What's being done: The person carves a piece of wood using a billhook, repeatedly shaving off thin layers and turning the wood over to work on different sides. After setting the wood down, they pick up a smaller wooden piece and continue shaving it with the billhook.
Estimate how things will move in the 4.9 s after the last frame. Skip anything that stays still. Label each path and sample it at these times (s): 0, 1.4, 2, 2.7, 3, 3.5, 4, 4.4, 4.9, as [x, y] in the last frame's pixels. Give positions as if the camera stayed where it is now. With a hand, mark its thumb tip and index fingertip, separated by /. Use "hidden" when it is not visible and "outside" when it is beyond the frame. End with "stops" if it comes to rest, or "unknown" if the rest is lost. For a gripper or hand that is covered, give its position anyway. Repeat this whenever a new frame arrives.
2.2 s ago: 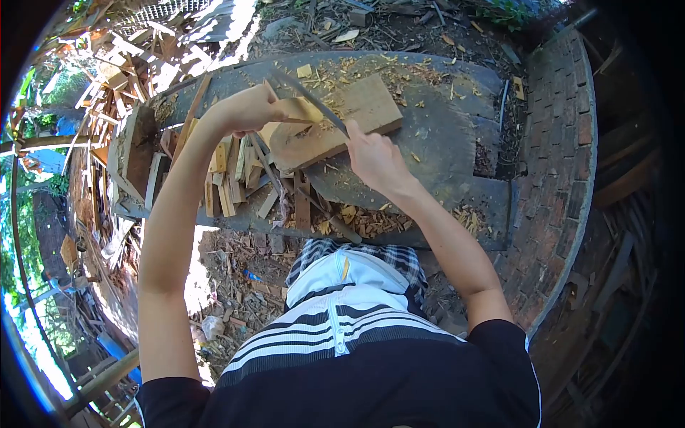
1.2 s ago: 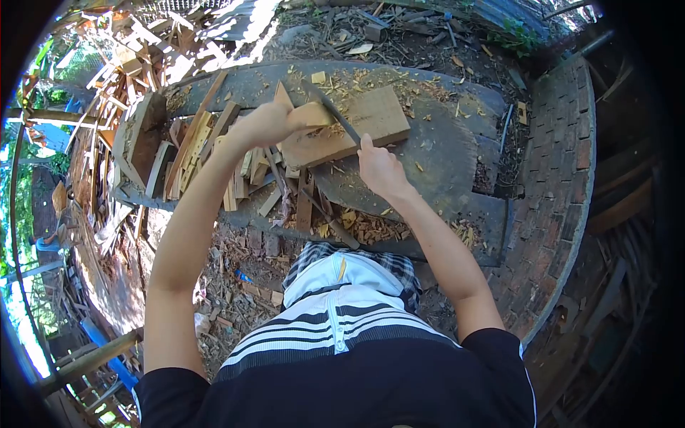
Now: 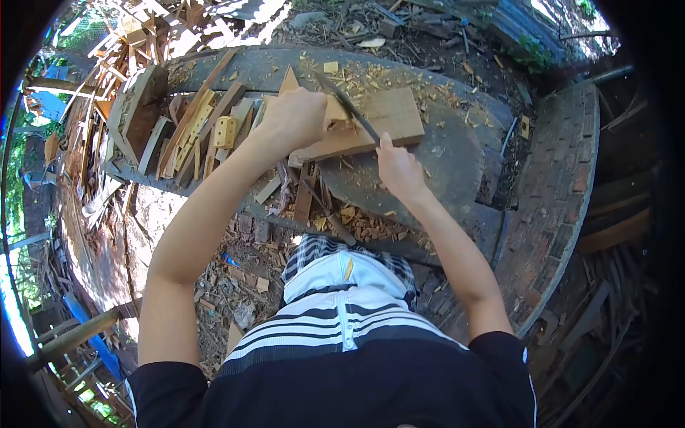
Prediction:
long-handled dark billhook: [362, 121] [370, 127] [386, 123] [388, 132] [378, 127] [374, 116] [374, 113] [377, 107] [377, 119]
yellow paddle-shaped wood piece: [332, 109] [328, 112] [323, 107] [335, 98] [337, 93] [339, 92] [339, 90] [332, 93] [339, 100]
left hand: [320, 119]/[308, 113] [316, 132]/[307, 117] [313, 127]/[307, 111] [328, 99]/[308, 99] [334, 98]/[316, 82] [333, 95]/[315, 79] [335, 90]/[310, 85] [325, 96]/[305, 93] [330, 105]/[311, 99]
right hand: [379, 147]/[388, 142] [373, 151]/[378, 157] [393, 152]/[402, 163] [396, 175]/[404, 164] [391, 165]/[396, 148] [388, 160]/[395, 130] [395, 160]/[396, 127] [397, 157]/[395, 121] [401, 173]/[401, 139]

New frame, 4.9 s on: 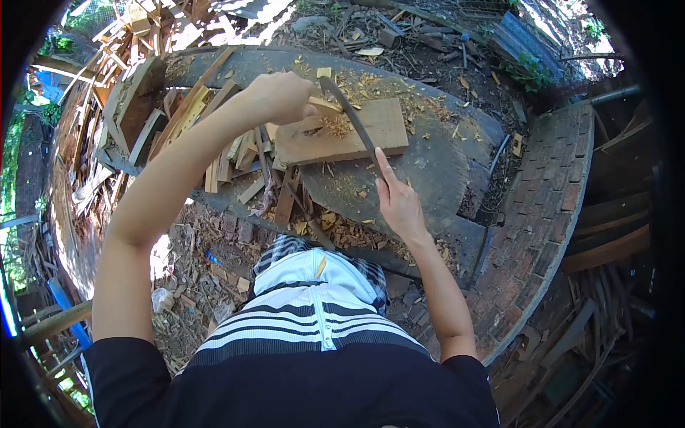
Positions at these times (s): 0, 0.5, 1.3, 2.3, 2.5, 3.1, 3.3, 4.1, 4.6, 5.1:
long-handled dark billhook: [360, 127] [354, 129] [358, 126] [377, 133] [393, 131] [385, 131] [383, 133] [344, 128] [336, 116] [338, 115]
yellow paddle-shaped wood piece: [322, 106] [329, 109] [309, 109] [307, 110] [295, 102] [318, 116] [305, 121] [314, 114] stops
left hand: [313, 110]/[295, 103] [304, 111]/[305, 108] [286, 120]/[293, 96] [291, 133]/[283, 120] [287, 128]/[279, 110] [299, 138]/[305, 126] [288, 133]/[297, 118] [302, 126]/[297, 108] [307, 124]/[298, 114] [306, 124]/[297, 116]
right hand: [380, 182]/[381, 148] [374, 173]/[379, 139] [365, 178]/[370, 145] [380, 182]/[392, 149] [389, 183]/[403, 152] [384, 181]/[400, 155] [384, 181]/[399, 155] [359, 180]/[365, 146] [361, 165]/[357, 132] [364, 167]/[358, 138]

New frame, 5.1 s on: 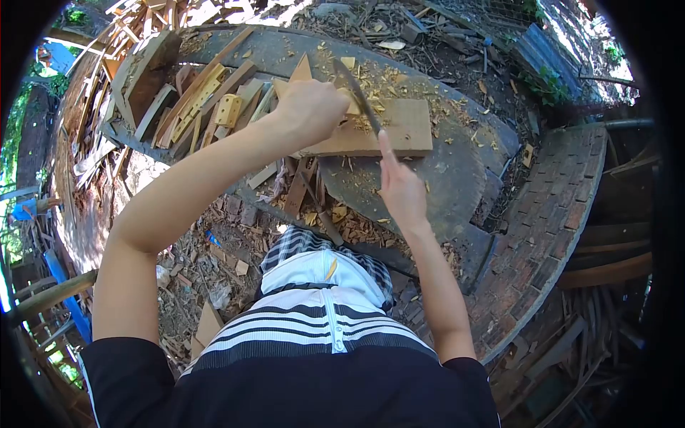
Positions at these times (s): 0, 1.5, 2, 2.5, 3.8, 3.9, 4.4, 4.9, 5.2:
long-handled dark billhook: [367, 110] [372, 113] [376, 123] [366, 113] [365, 110] [369, 113] [367, 110] [395, 122] [391, 121]
yellow paddle-shaped wood piece: [349, 103] [350, 105] [333, 110] [349, 106] [338, 108] [340, 109] [337, 110] [324, 123] [332, 113]
left hand: [335, 116]/[326, 106] [332, 119]/[322, 110] [320, 131]/[317, 112] [325, 114]/[323, 114] [324, 125]/[317, 119] [329, 126]/[322, 114] [323, 128]/[322, 112] [305, 153]/[309, 128] [313, 129]/[317, 115]
right hand: [388, 166]/[385, 136] [385, 162]/[385, 128] [390, 159]/[389, 133] [385, 164]/[387, 131] [381, 163]/[382, 131] [385, 162]/[386, 130] [386, 166]/[383, 133] [401, 165]/[412, 136] [398, 168]/[406, 137]

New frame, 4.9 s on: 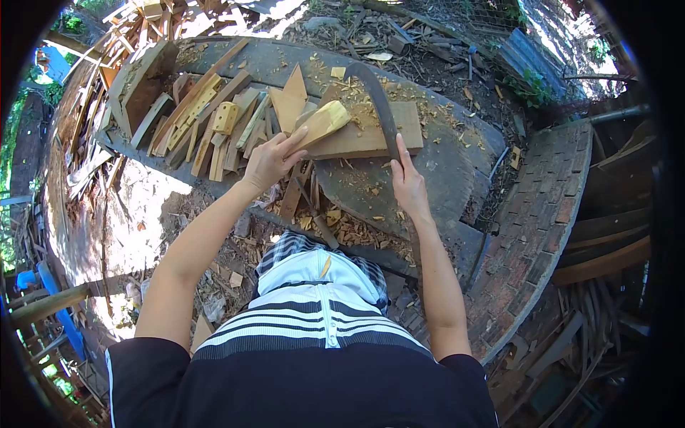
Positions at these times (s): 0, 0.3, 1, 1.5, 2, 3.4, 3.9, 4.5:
long-handled dark billhook: [386, 122] [382, 121] [365, 122] [359, 119] [354, 119] [370, 99] [387, 116] [392, 117]
yellow paddle-shaped wood piece: [320, 124] [328, 114] [352, 112] [336, 115] [323, 119] [327, 118] [307, 134] [322, 128]
left hand: [302, 153]/[306, 129] [311, 128]/[314, 116] [327, 123]/[325, 120] [318, 131]/[318, 119] [311, 141]/[315, 118] [305, 140]/[311, 124] [287, 166]/[295, 138] [307, 154]/[328, 120]
right hand: [393, 162]/[402, 134] [390, 165]/[397, 136] [380, 172]/[379, 141] [380, 166]/[377, 137] [374, 170]/[372, 140] [378, 159]/[386, 127] [393, 166]/[402, 136] [392, 171]/[406, 139]

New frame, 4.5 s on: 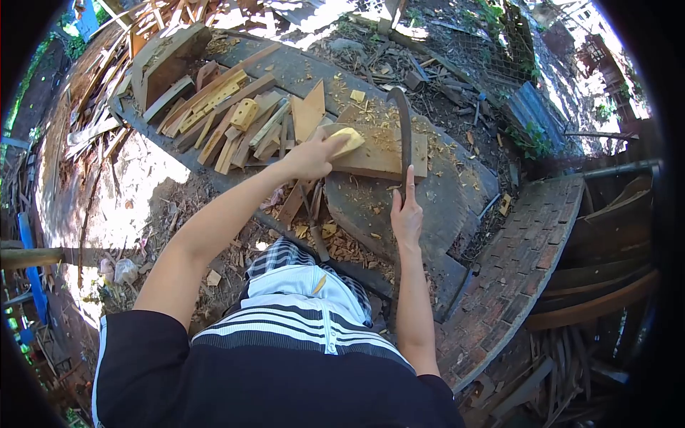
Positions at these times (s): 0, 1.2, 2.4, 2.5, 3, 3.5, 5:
long-handled dark billhook: [407, 144] [398, 144] [373, 151] [372, 145] [371, 149] [372, 155] [364, 131]
yellow paddle-shaped wood piece: [341, 142] [344, 151] [348, 163] [348, 162] [345, 165] [346, 160] [327, 127]
left hand: [322, 163]/[349, 135] [341, 165]/[347, 149] [348, 184]/[342, 172] [348, 181]/[343, 166] [348, 184]/[341, 172] [347, 182]/[342, 172] [321, 113]/[305, 120]
right hand: [397, 193]/[416, 166] [395, 193]/[409, 166] [383, 197]/[385, 169] [382, 198]/[385, 168] [381, 200]/[385, 170] [381, 203]/[383, 177] [371, 188]/[377, 157]

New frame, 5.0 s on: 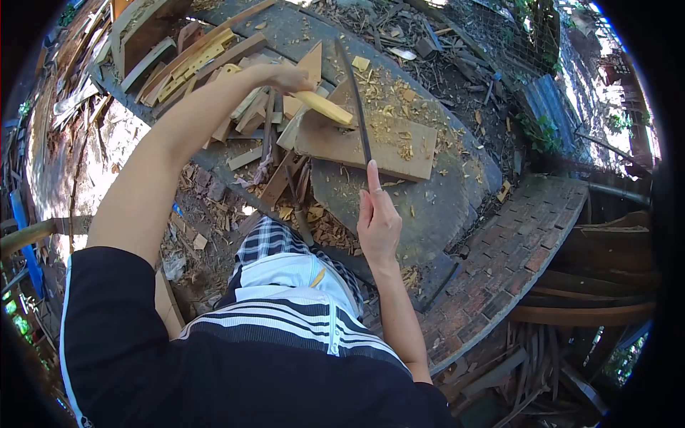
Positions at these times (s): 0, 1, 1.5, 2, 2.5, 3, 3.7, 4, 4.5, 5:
long-handled dark billhook: [362, 126] [356, 128] [361, 130] [369, 122] [395, 138] [392, 138] [365, 138] [383, 147] [393, 145] [387, 151]
yellow paddle-shaped wood piece: [320, 105] [320, 104] [321, 104] [317, 108] [327, 121] [346, 143] [353, 161] [356, 161] [360, 152] [355, 153]
left hand: [314, 89]/[294, 95] [312, 82]/[291, 84] [307, 79]/[290, 80] [309, 83]/[292, 83] [317, 123]/[307, 105] [334, 172]/[334, 155] [358, 189]/[350, 190] [356, 191]/[352, 182] [357, 184]/[355, 178] [357, 184]/[355, 176]
right hand: [363, 194]/[374, 163] [364, 190]/[369, 160] [366, 195]/[374, 165] [366, 188]/[381, 158] [385, 191]/[402, 164] [385, 194]/[401, 165] [372, 201]/[376, 170] [381, 207]/[389, 178] [384, 205]/[397, 177] [382, 209]/[392, 181]

